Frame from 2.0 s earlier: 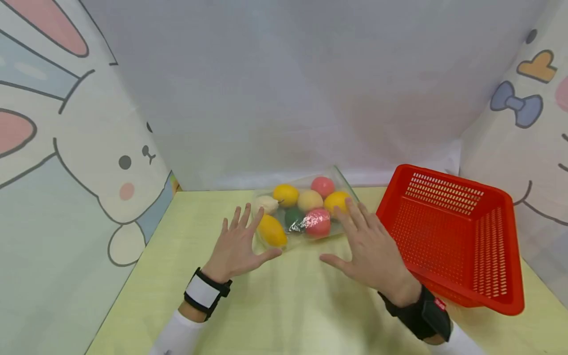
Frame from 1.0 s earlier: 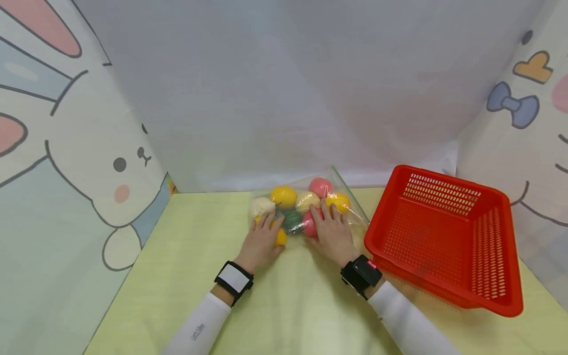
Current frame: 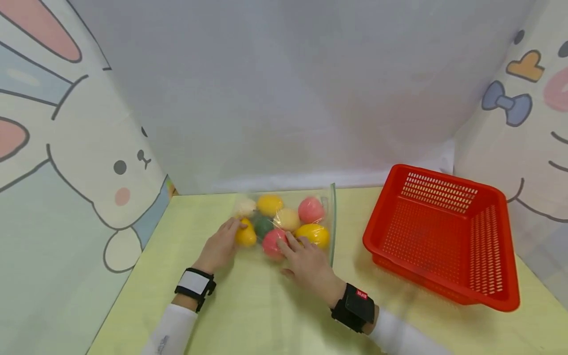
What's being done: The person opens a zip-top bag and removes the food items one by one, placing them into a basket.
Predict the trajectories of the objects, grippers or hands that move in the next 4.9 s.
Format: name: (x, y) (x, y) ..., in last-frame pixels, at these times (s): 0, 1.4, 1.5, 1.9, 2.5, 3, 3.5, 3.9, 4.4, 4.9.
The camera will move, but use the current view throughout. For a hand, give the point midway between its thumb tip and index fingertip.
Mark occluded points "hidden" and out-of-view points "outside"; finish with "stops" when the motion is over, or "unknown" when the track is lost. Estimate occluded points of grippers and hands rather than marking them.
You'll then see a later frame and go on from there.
clear zip-top bag: (286, 224) (287, 230) (288, 229) (292, 231) (293, 233) (294, 232) (294, 227) (295, 223) (291, 228) (292, 234)
yellow lemon: (312, 237) (309, 241) (308, 243) (302, 249) (290, 254) (290, 254) (289, 250) (293, 235) (290, 227) (288, 238)
red apple: (311, 210) (314, 214) (315, 216) (317, 231) (317, 245) (318, 245) (318, 241) (323, 227) (324, 228) (322, 238)
yellow-pink peach: (287, 220) (292, 216) (293, 216) (297, 220) (299, 225) (299, 225) (298, 223) (298, 216) hidden hidden
red apple: (276, 244) (281, 236) (280, 235) (276, 233) (274, 228) (274, 229) (272, 229) (272, 228) (263, 227) (264, 237)
left hand: (247, 236) (290, 240) (289, 236) (282, 229) (278, 228) (266, 269) (266, 262) (258, 247) (246, 222) (245, 223)
right hand: (285, 256) (309, 218) (310, 219) (314, 229) (317, 253) (322, 274) (328, 264) (329, 244) (332, 220) (328, 220)

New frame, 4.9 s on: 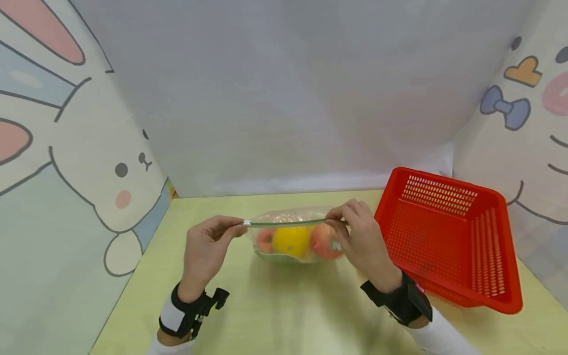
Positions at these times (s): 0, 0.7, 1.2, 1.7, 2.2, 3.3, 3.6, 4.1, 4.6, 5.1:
clear zip-top bag: (296, 237) (321, 244) (321, 243) (311, 241) (301, 240) (298, 235) (299, 236) (308, 253) stops
yellow lemon: (292, 241) hidden hidden (290, 250) (297, 243) (290, 235) (293, 240) (315, 266) (314, 267) (312, 274)
red apple: (327, 241) (339, 255) (338, 254) (343, 255) (325, 251) (327, 239) (330, 238) (327, 236) (326, 235) (324, 240)
red apple: (268, 240) (270, 250) (270, 249) (270, 245) (267, 239) (265, 235) (267, 241) (288, 266) (288, 268) (283, 267)
left hand: (249, 226) (263, 234) (261, 232) (257, 231) (250, 227) (239, 223) (247, 235) (299, 244) (305, 249) (292, 230)
right hand: (332, 222) (266, 233) (267, 232) (286, 232) (317, 228) (363, 211) (362, 212) (353, 217) (353, 218) (350, 228)

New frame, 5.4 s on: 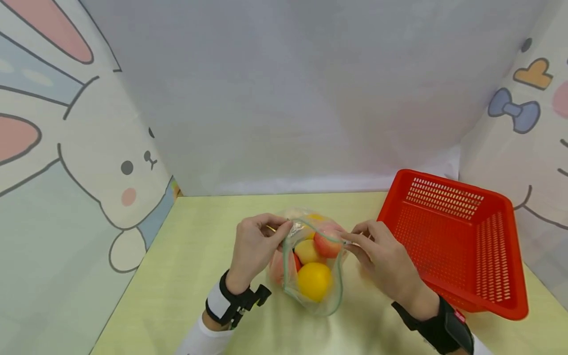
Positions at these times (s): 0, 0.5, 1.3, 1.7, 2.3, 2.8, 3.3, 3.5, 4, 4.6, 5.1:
yellow lemon: (315, 282) (311, 285) (307, 278) (305, 276) (341, 281) (393, 223) (413, 207) (414, 204) (411, 209) (413, 213) (413, 213)
right hand: (347, 244) (310, 276) (303, 278) (304, 280) (339, 284) (392, 231) (409, 208) (410, 205) (407, 208) (390, 194) (339, 237)

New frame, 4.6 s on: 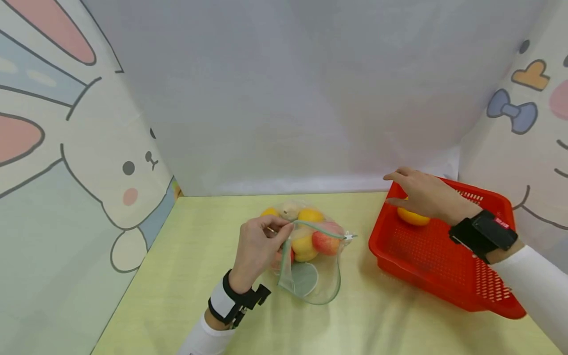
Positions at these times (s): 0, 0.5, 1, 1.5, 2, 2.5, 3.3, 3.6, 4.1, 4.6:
red apple: (328, 238) (328, 238) (328, 238) (329, 236) (330, 236) (322, 265) (420, 213) (432, 213) (441, 216) (446, 219)
right hand: (390, 194) (340, 237) (312, 262) (317, 240) (321, 238) (319, 272) (416, 217) (428, 215) (438, 216) (424, 205)

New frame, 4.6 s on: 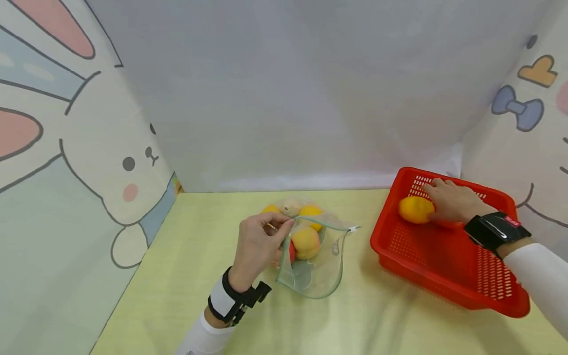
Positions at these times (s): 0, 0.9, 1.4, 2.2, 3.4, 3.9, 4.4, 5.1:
yellow-pink peach: (306, 243) (306, 243) (303, 248) hidden (406, 218) (410, 219) (408, 221) (459, 237)
right hand: (427, 203) (312, 259) (302, 249) (305, 248) (406, 224) (410, 221) (406, 217) (333, 243)

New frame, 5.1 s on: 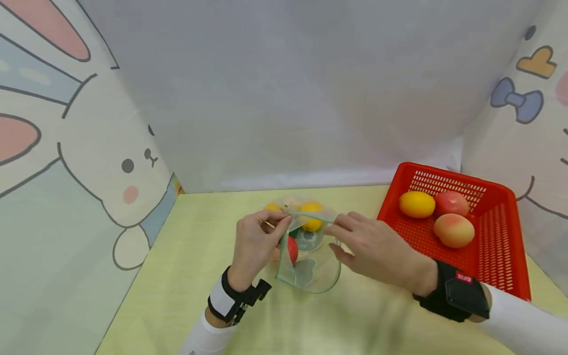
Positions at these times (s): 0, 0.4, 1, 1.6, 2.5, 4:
red apple: (286, 250) (286, 250) (283, 254) (293, 240) (357, 242) (412, 219)
right hand: (332, 241) (299, 248) (287, 253) (291, 252) (352, 249) (403, 215)

